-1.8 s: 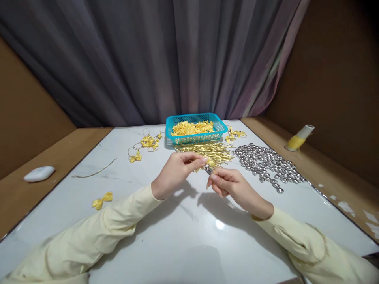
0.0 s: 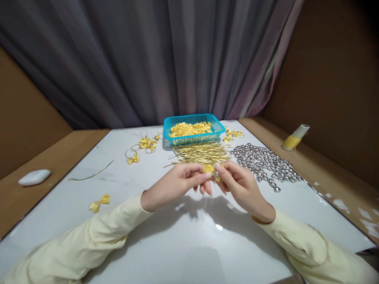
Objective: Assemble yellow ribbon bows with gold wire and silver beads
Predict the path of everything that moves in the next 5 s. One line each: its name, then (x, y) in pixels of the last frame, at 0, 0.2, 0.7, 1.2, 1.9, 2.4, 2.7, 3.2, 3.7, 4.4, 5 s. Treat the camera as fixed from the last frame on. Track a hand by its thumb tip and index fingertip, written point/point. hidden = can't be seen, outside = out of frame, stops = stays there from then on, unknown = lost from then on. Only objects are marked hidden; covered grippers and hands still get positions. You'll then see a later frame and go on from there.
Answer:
yellow ribbon bow with silver bead: (211, 172) (209, 171) (209, 171) (208, 171) (210, 177) (213, 181) (212, 180) (213, 181) (213, 182) (203, 173) (201, 171)
left hand: (214, 173)/(214, 190) (218, 175)/(217, 189) (217, 182)/(212, 183) (217, 179)/(209, 179) (216, 185)/(210, 184) (218, 190)/(213, 187) (217, 188)/(213, 186) (217, 189)/(214, 188) (216, 190)/(215, 185) (208, 172)/(207, 178) (203, 169)/(202, 172)
right hand: (218, 169)/(220, 182) (216, 171)/(218, 182) (218, 170)/(222, 184) (217, 171)/(220, 185) (213, 174)/(217, 183) (212, 177)/(218, 191) (213, 173)/(219, 189) (214, 173)/(218, 187) (214, 176)/(220, 189) (207, 178)/(209, 183) (207, 186)/(213, 194)

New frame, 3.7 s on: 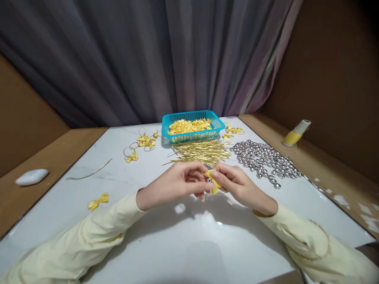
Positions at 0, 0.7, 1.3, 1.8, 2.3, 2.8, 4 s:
yellow ribbon bow with silver bead: (212, 180) (202, 171) (201, 168) (198, 166) (202, 169) (201, 167) (208, 170)
left hand: (216, 187)/(214, 183) (207, 170)/(207, 176) (202, 166)/(201, 169) (198, 162)/(198, 166) (201, 163)/(204, 171) (200, 164)/(202, 164) (207, 173)/(205, 167)
right hand: (213, 174)/(219, 187) (206, 175)/(208, 180) (206, 183)/(213, 191) (203, 171)/(204, 176) (205, 167)/(211, 179) (207, 166)/(214, 178) (208, 166)/(216, 177)

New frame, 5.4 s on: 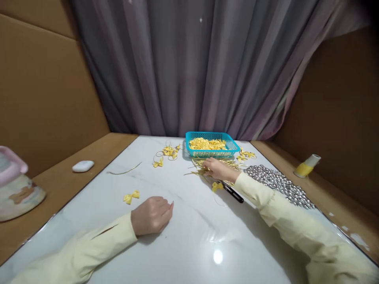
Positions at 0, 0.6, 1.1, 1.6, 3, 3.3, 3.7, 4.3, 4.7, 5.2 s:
gold wire twist tie: hidden (208, 161) (213, 159) hidden (224, 165) (226, 168) (228, 161) (230, 164) (231, 178) (231, 185)
left hand: (172, 205)/(166, 220) (177, 216)/(186, 200) (174, 210)/(184, 203) (167, 200)/(177, 195) (219, 163)/(221, 170) (222, 167)/(224, 174) (221, 168)/(220, 168) (225, 173)/(223, 176) (227, 175)/(226, 177) (232, 184)/(228, 185)
right hand: (205, 172)/(204, 169) (214, 163)/(211, 167) (217, 158)/(216, 159) unknown

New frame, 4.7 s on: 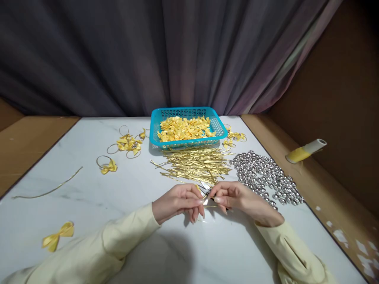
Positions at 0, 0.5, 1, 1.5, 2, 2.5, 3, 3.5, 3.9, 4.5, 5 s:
gold wire twist tie: (210, 205) (208, 215) (211, 218) (211, 215) (210, 226) (211, 223) (211, 222) (210, 222) (211, 223) stops
left hand: (204, 203)/(202, 202) (210, 220)/(204, 215) (213, 224)/(207, 220) (213, 221)/(209, 219) (213, 232)/(211, 229) (215, 226)/(213, 231) (213, 227)/(214, 232) (212, 230)/(213, 232) (212, 229)/(214, 227) (213, 232)/(214, 236) (211, 229)/(212, 233)
right hand: (214, 199)/(209, 200) (212, 215)/(210, 221) (213, 214)/(213, 217) (212, 218)/(213, 218) (213, 225)/(213, 229) (213, 219)/(214, 225) (213, 217)/(213, 221) (213, 225)/(214, 226) (213, 226)/(214, 221) (213, 222)/(216, 229) (213, 223)/(216, 228)

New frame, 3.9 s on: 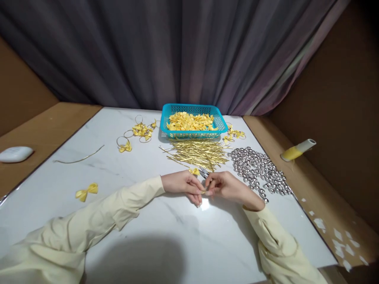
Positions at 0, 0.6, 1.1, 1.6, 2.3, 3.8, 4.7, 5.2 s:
yellow ribbon bow with silver bead: (194, 172) (194, 172) (194, 172) (194, 172) (194, 172) (194, 172) (196, 176) (200, 185)
gold wire twist tie: (204, 192) (203, 194) (203, 194) (199, 184) (199, 184) (201, 184) (198, 195) (203, 180)
left hand: (204, 194)/(206, 195) (204, 196)/(205, 201) (204, 194)/(204, 200) (199, 185)/(202, 189) (200, 186)/(202, 190) (189, 164)/(191, 159) (196, 177)/(193, 176) (199, 178)/(202, 183)
right hand: (206, 194)/(206, 192) (205, 193)/(207, 198) (206, 193)/(208, 197) (209, 186)/(200, 188) (213, 186)/(199, 185) (211, 185)/(204, 190) (203, 196)/(202, 202) (209, 182)/(204, 188)

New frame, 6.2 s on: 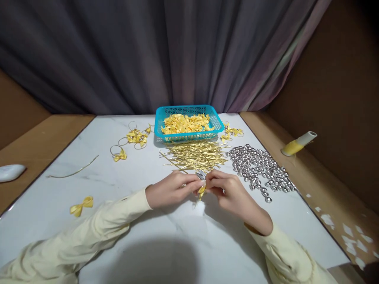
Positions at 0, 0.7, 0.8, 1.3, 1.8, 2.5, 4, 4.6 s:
yellow ribbon bow with silver bead: (201, 191) (202, 193) (202, 196) (204, 194) (206, 193) (209, 186) (208, 193) (208, 194)
gold wire twist tie: (203, 184) (204, 190) (204, 190) (204, 190) (206, 190) (211, 183) (207, 190) (207, 191)
left hand: (202, 184)/(200, 194) (208, 185)/(200, 200) (208, 190)/(201, 200) (207, 197)/(203, 204) (211, 196)/(205, 203) (210, 188)/(205, 197) (210, 193)/(206, 202) (210, 194)/(205, 203)
right hand: (214, 189)/(208, 198) (217, 190)/(208, 198) (219, 191)/(209, 199) (221, 194)/(214, 202) (221, 194)/(214, 200) (215, 189)/(214, 181) (210, 193)/(209, 198) (211, 193)/(208, 201)

